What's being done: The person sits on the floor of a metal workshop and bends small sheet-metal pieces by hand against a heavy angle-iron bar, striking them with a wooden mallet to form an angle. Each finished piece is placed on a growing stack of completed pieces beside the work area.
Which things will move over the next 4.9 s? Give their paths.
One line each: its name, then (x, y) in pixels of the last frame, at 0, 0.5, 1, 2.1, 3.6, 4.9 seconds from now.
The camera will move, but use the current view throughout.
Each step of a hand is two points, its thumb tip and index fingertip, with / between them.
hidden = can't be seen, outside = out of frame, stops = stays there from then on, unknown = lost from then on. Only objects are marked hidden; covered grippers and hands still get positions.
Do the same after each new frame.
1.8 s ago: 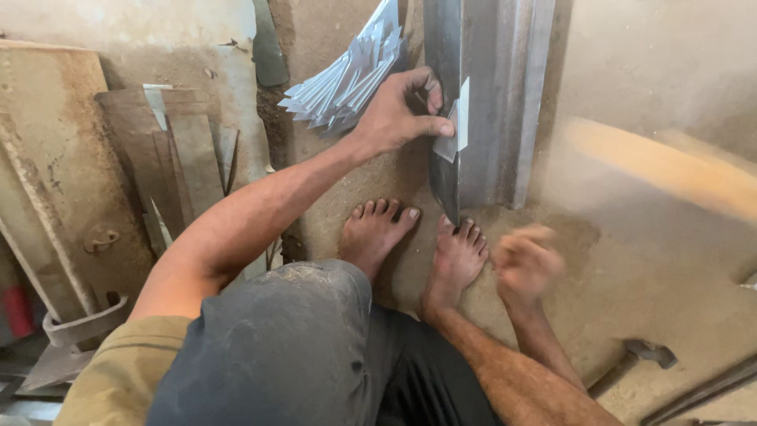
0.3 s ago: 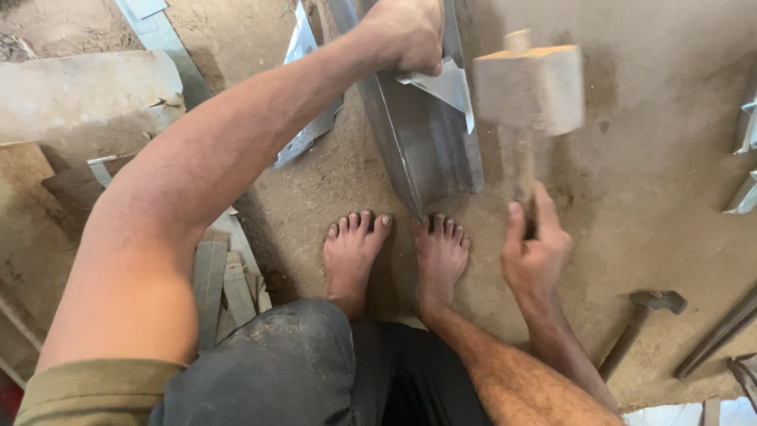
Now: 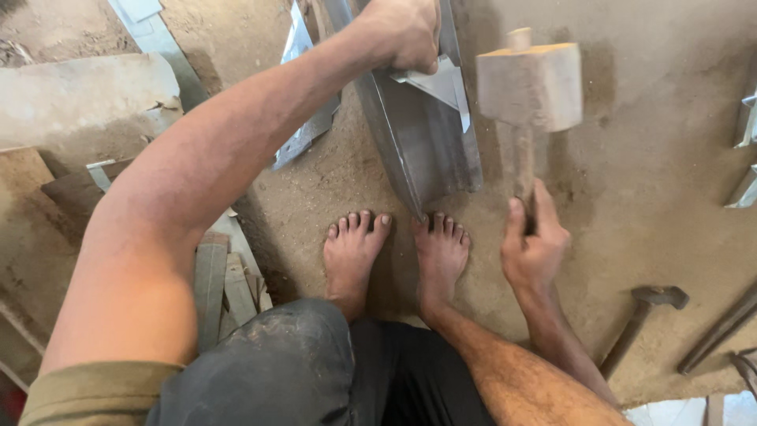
wooden mallet: (528, 98) (509, 132) (509, 132) (515, 110) (601, 71) (631, 106)
small triangular sheet-metal piece: (442, 86) (473, 194) (380, 104) (384, 100) stops
left hand: (427, 68)/(424, 60) (453, 211)/(459, 198) (368, 105)/(366, 99) (365, 97)/(358, 92) (364, 96)/(355, 83) (388, 103)/(367, 73)
right hand: (514, 208)/(530, 183) (493, 225)/(516, 195) (518, 185)/(550, 164) (502, 197)/(511, 202) (541, 188)/(522, 203) (548, 209)/(531, 207)

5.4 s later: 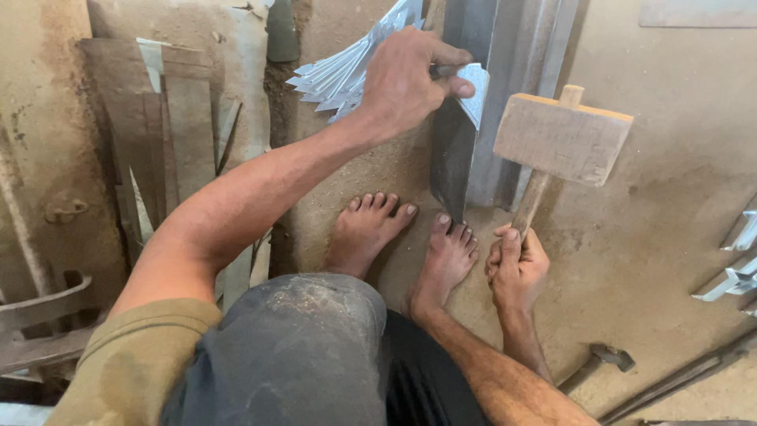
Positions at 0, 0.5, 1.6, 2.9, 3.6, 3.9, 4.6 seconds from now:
wooden mallet: (559, 146) (589, 173) (707, 369) (732, 204) (594, 120) (629, 148) (581, 144)
small triangular sheet-metal piece: (472, 91) (477, 88) (473, 89) (468, 98) (465, 95) (559, 117) (514, 113)
left hand: (473, 94)/(471, 58) (475, 89)/(468, 55) (468, 93)/(471, 65) (465, 92)/(459, 67) (468, 88)/(459, 57) (545, 109)/(574, 89) (484, 141)/(498, 121)
right hand: (510, 228)/(497, 232) (528, 235)/(543, 236) (602, 301)/(593, 273) (610, 246)/(555, 240) (534, 210)/(514, 231) (559, 218)/(544, 217) (550, 230)/(561, 212)

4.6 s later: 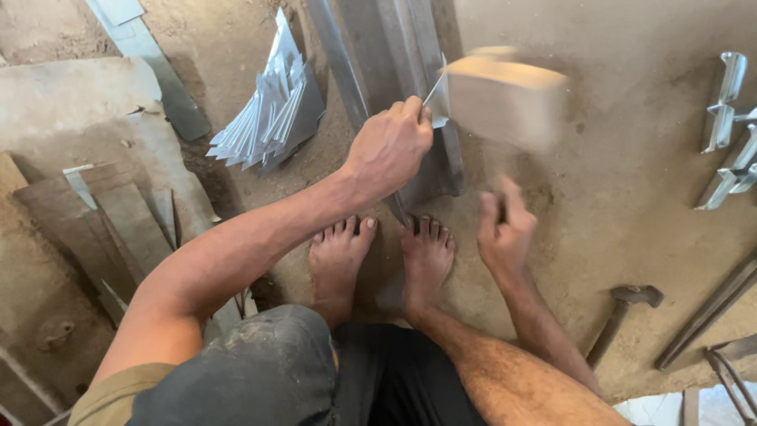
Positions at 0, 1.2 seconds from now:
wooden mallet: (503, 106) (528, 192)
small triangular sheet-metal piece: (438, 97) (548, 125)
left hand: (412, 136)/(418, 113) (386, 134)/(393, 124)
right hand: (504, 198)/(510, 177) (491, 240)/(498, 239)

